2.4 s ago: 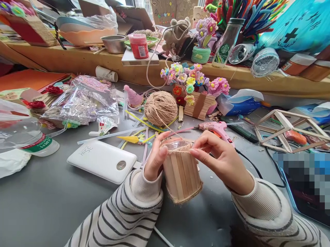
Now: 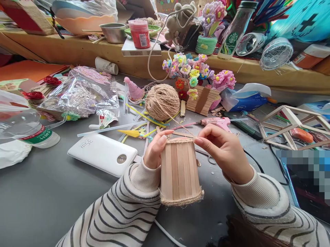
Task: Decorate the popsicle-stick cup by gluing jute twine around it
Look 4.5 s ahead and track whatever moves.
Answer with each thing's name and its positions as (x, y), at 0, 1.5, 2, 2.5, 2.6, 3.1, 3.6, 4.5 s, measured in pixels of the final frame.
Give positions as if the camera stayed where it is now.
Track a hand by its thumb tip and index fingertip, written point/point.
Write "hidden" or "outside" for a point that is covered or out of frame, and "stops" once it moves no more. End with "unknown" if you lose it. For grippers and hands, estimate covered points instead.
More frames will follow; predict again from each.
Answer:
jute twine strand: (187, 131) (193, 132) (194, 134) (198, 133) (198, 131) (189, 129) (191, 132) (187, 132)
left hand: (164, 135)/(173, 133) (164, 151)/(170, 131) (163, 174)/(172, 131) (169, 183)/(174, 130) (169, 183)/(175, 130) (166, 163)/(179, 130) (170, 159)/(180, 133) (170, 152)/(179, 135)
right hand: (192, 137)/(199, 144) (196, 147)/(205, 153) (199, 159)/(206, 160) (203, 163)/(209, 165) (204, 162)/(210, 163) (198, 162)/(197, 158) (199, 157)/(197, 155) (196, 160)/(180, 154)

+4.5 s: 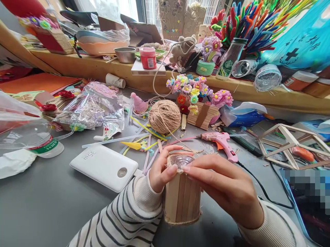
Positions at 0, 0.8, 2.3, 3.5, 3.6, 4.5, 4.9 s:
left hand: (172, 169)/(181, 150) (170, 172)/(182, 150) (176, 175)/(181, 150) (176, 168)/(180, 151) (176, 167)/(181, 150) (178, 171)/(181, 151) (175, 173)/(181, 151)
right hand: (198, 178)/(182, 172) (197, 182)/(183, 174) (192, 175)/(192, 178) (192, 183)/(183, 174) (190, 181)/(183, 173) (192, 182)/(184, 173) (192, 185)/(184, 176)

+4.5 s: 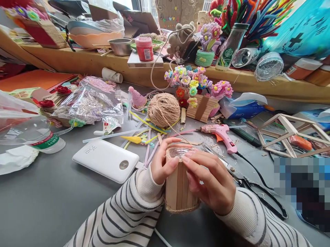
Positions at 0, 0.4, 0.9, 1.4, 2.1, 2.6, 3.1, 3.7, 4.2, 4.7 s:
left hand: (177, 160)/(180, 142) (175, 162)/(180, 142) (171, 176)/(182, 140) (181, 169)/(182, 142) (182, 170)/(182, 142) (182, 168)/(183, 141) (176, 165)/(181, 141) (176, 165)/(180, 141) (175, 166)/(180, 142) (172, 178)/(179, 142)
right hand: (191, 170)/(183, 162) (191, 173)/(183, 164) (190, 180)/(182, 169) (189, 177)/(182, 168) (196, 170)/(187, 167) (197, 167)/(190, 162) (201, 167)/(185, 164) (199, 164)/(186, 166) (200, 164)/(188, 165) (195, 174)/(190, 167)

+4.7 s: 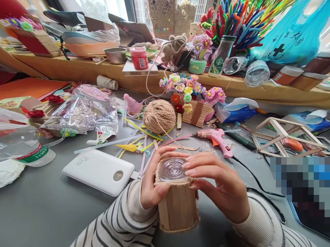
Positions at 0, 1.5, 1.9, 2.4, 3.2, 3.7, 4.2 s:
popsicle-stick cup: (176, 194) (170, 176) (168, 171) (169, 166) (167, 162) (172, 168) (173, 170)
left hand: (169, 190)/(175, 151) (175, 184)/(164, 150) (177, 179)/(162, 152) (184, 178)/(162, 145) (174, 175)/(159, 143) (179, 181)/(164, 146) (185, 188)/(165, 147)
right hand: (192, 185)/(187, 177) (201, 170)/(186, 168) (196, 174)/(182, 159) (191, 178)/(183, 155) (186, 185)/(185, 152) (200, 156)/(201, 148) (188, 155)/(196, 169)

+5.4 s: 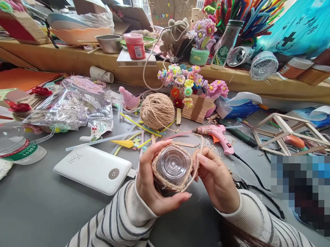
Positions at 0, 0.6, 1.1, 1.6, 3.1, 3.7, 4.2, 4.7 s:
popsicle-stick cup: (173, 169) (172, 169) (170, 167) (176, 179) (176, 187) (175, 185) (177, 192) (177, 187)
jute twine strand: (200, 142) (201, 142) (200, 143) (203, 141) (177, 138) stops
left hand: (188, 195)/(163, 144) (181, 186)/(164, 145) (178, 182)/(161, 143) (175, 175)/(168, 140) (170, 154)/(170, 143) (171, 151)/(174, 142) unknown
right hand: (198, 154)/(201, 169) (192, 159)/(196, 167) (191, 158)/(195, 165) (193, 154)/(198, 164) (191, 163)/(175, 159) (184, 166)/(178, 158) (181, 167)/(175, 158) (182, 167)/(173, 158)

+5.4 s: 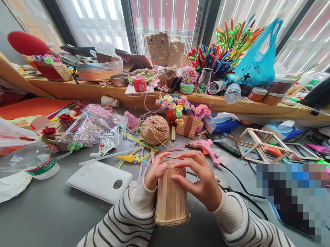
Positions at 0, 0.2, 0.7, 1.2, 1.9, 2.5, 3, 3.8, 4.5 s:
popsicle-stick cup: (172, 193) (171, 194) (171, 189) (169, 187) (170, 187) (168, 184) (162, 177) (169, 184) (169, 185)
left hand: (168, 163)/(171, 155) (167, 165)/(170, 154) (165, 179)/(164, 153) (166, 182)/(165, 154) (164, 181)/(163, 153) (162, 185)/(157, 151) (166, 190)/(149, 155) (162, 170)/(161, 152) (164, 172)/(164, 152)
right hand: (175, 175)/(174, 167) (175, 176)/(174, 170) (177, 186)/(175, 179) (179, 185)/(178, 176) (183, 181)/(178, 175) (187, 189)/(175, 178) (187, 191)/(174, 179) (184, 183)/(174, 165) (181, 187)/(172, 170)

